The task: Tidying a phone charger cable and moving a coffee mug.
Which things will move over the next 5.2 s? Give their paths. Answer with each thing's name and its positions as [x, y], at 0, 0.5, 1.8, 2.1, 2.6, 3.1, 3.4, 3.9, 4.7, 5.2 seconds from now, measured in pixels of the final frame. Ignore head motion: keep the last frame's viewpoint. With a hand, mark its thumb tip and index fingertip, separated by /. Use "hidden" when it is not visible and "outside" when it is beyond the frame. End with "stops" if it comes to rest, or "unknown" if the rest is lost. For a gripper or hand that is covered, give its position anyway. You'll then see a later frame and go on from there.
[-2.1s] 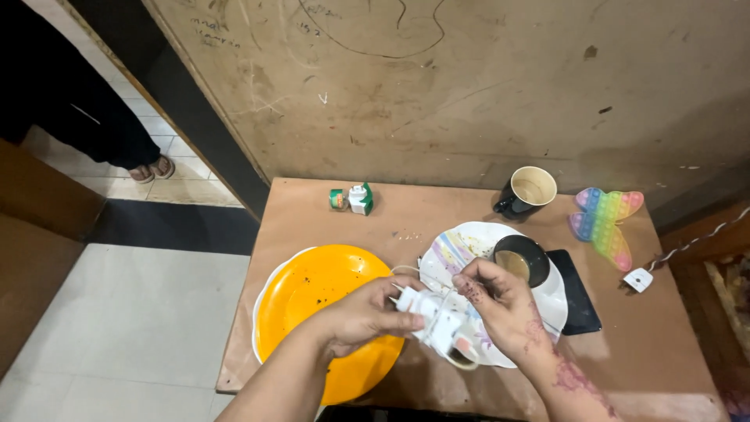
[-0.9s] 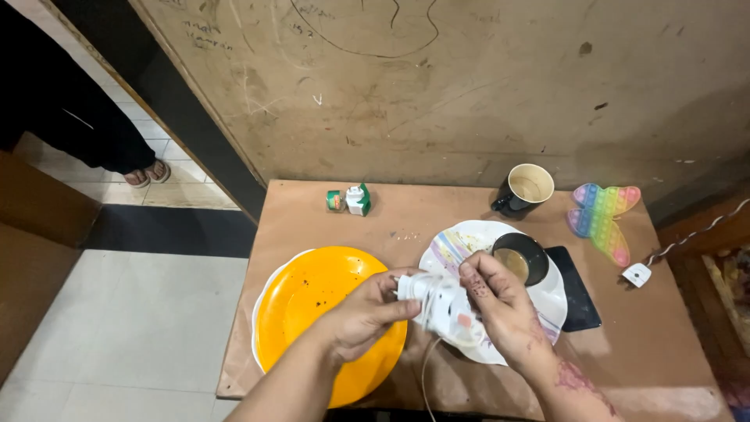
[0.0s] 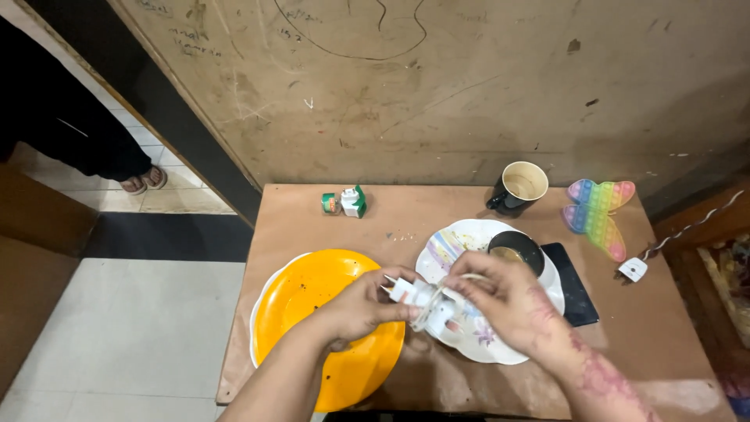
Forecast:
white phone charger with cable: [427, 306] [423, 259] [429, 257] [432, 261] [437, 261] [430, 262] [439, 278] [438, 278] [448, 283] [445, 278]
left hand: [419, 317]/[425, 291] [417, 267]/[417, 247] [425, 266]/[417, 244] [425, 267]/[420, 252] [426, 264]/[426, 254] [411, 260]/[430, 261] [425, 272]/[437, 270] [424, 272]/[435, 271] [433, 277]/[447, 276] [430, 272]/[438, 276]
right hand: [451, 284]/[452, 288] [438, 310]/[425, 306] [435, 308]/[430, 299] [431, 312]/[456, 290] [453, 309]/[459, 292] [466, 308]/[474, 298] [476, 295]/[477, 283] [475, 298]/[473, 288] [500, 280]/[500, 262] [487, 296]/[485, 283]

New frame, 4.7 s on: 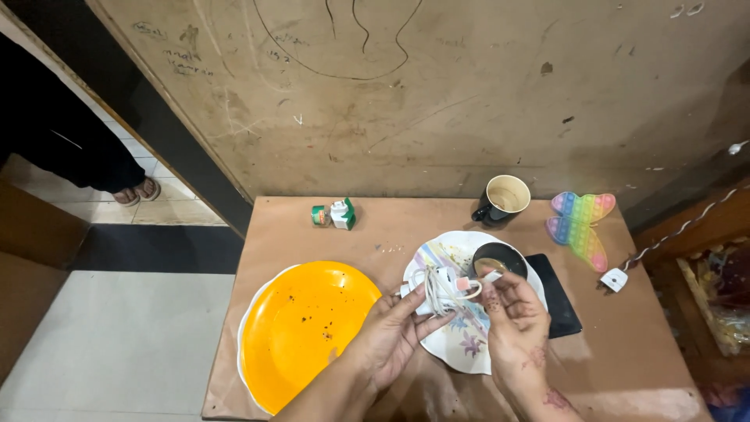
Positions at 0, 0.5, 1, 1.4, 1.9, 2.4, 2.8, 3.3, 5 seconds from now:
white phone charger with cable: [436, 291] [432, 286] [432, 284] [433, 282] [451, 285] [511, 265] [629, 229] outside hidden
left hand: [421, 285]/[435, 284] [418, 281]/[426, 285] [420, 284]/[422, 282] [422, 283]/[418, 275] [442, 290]/[438, 273] [503, 278]/[491, 244] [610, 245]/[600, 190] outside outside
right hand: [486, 287]/[486, 270] [474, 303]/[472, 291] [470, 302]/[488, 282] [462, 301]/[465, 283] [503, 284]/[507, 239] [507, 301]/[501, 239] [627, 259]/[623, 206] outside unknown

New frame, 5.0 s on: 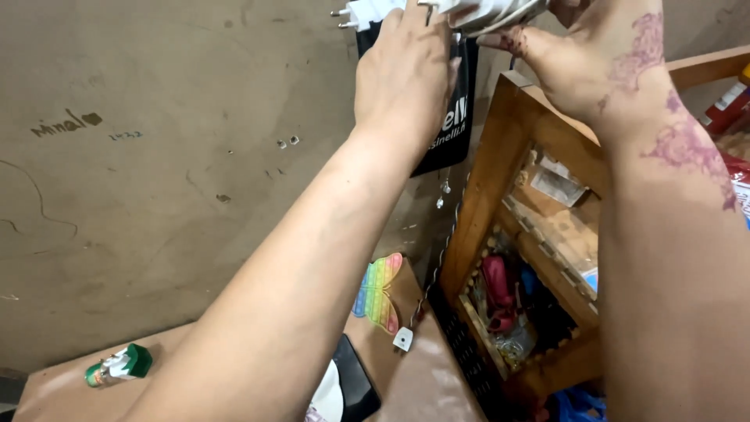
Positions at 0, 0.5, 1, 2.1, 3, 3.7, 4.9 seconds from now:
white phone charger with cable: hidden [470, 0] outside outside outside hidden outside
left hand: [447, 64]/[445, 22] [442, 64]/[439, 7] [458, 85]/[457, 34] [468, 68]/[462, 42] [464, 64]/[457, 42] [460, 13]/outside [431, 0]/outside

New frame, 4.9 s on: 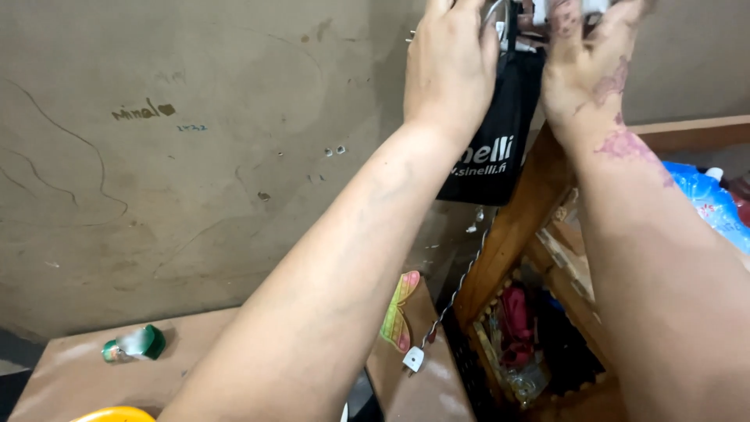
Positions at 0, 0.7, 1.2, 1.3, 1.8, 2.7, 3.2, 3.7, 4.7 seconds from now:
white phone charger with cable: [567, 9] [609, 5] [595, 5] [582, 1] [532, 6] [511, 4] [497, 14] [503, 11] hidden
left hand: [491, 25]/[489, 1] [492, 23]/[493, 0] [506, 36]/outside [507, 34]/outside [498, 15]/outside [500, 5]/outside [487, 33]/outside [480, 41]/outside [461, 121]/[465, 29]
right hand: [569, 26]/outside [582, 30]/outside [557, 17]/outside [545, 40]/[653, 3] [524, 33]/outside [523, 32]/[537, 1] [519, 48]/[545, 0] [503, 62]/outside [500, 132]/[599, 39]

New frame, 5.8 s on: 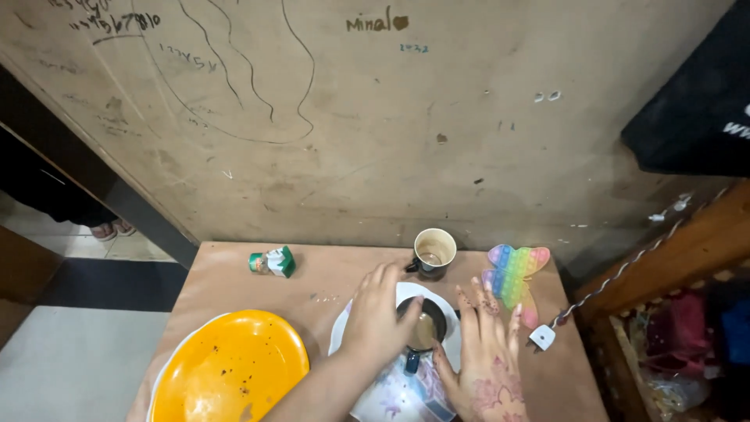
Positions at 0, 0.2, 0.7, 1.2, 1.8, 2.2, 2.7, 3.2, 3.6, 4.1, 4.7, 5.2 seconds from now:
black mug with cream interior: [434, 252] [434, 252] [431, 244] [417, 234] [369, 314] [371, 318] stops
left hand: [418, 300]/[404, 267] [405, 272]/[398, 254] [410, 255]/[408, 256] [394, 250]/[396, 250] [346, 340]/[346, 337] [350, 343]/[342, 343] [347, 315]/[330, 309] [344, 312]/[331, 311] [340, 315]/[332, 313] [343, 321]/[339, 319] [348, 335]/[348, 335] [355, 340]/[363, 366]
right hand: [434, 346]/[462, 284] [413, 345]/[442, 285] [394, 338]/[426, 281] [397, 347]/[430, 287] [393, 356]/[433, 295] [390, 358]/[432, 297] [400, 349]/[453, 316] [399, 353]/[454, 324] [420, 345]/[458, 326] [437, 350]/[456, 346] [420, 357]/[426, 362] [424, 352]/[412, 366]

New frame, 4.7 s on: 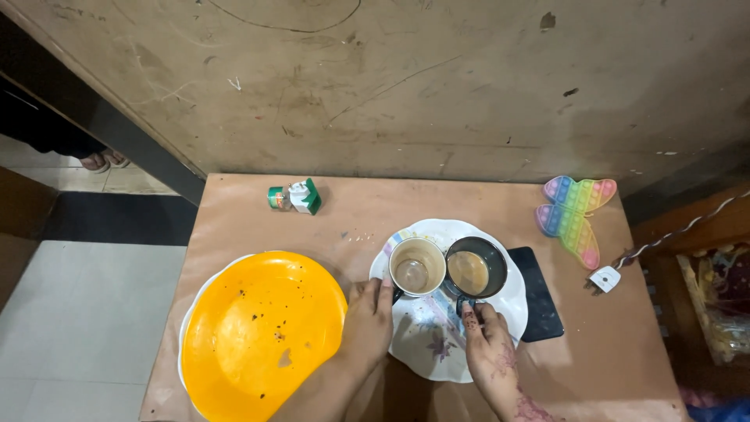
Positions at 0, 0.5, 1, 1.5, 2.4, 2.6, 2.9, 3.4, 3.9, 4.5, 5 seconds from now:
black mug with cream interior: [417, 267] [417, 267] [417, 268] [408, 270] [409, 289] [369, 288] [286, 282] [160, 289] [95, 360] outside outside
left hand: [386, 285]/[383, 284] [394, 290]/[402, 317] [394, 292]/[404, 319] [386, 294]/[394, 324] [371, 309]/[369, 344] [332, 310]/[331, 347] [250, 306]/[250, 352] [136, 322]/[154, 368] [83, 403]/outside outside outside
right hand: [467, 308]/[470, 312] [468, 303]/[454, 316] [482, 299]/[466, 314] [477, 310]/[463, 322] [388, 337]/[432, 252] [352, 335]/[394, 248] [274, 332]/[319, 240] [158, 345]/[179, 237] [115, 421]/[107, 294] outside outside

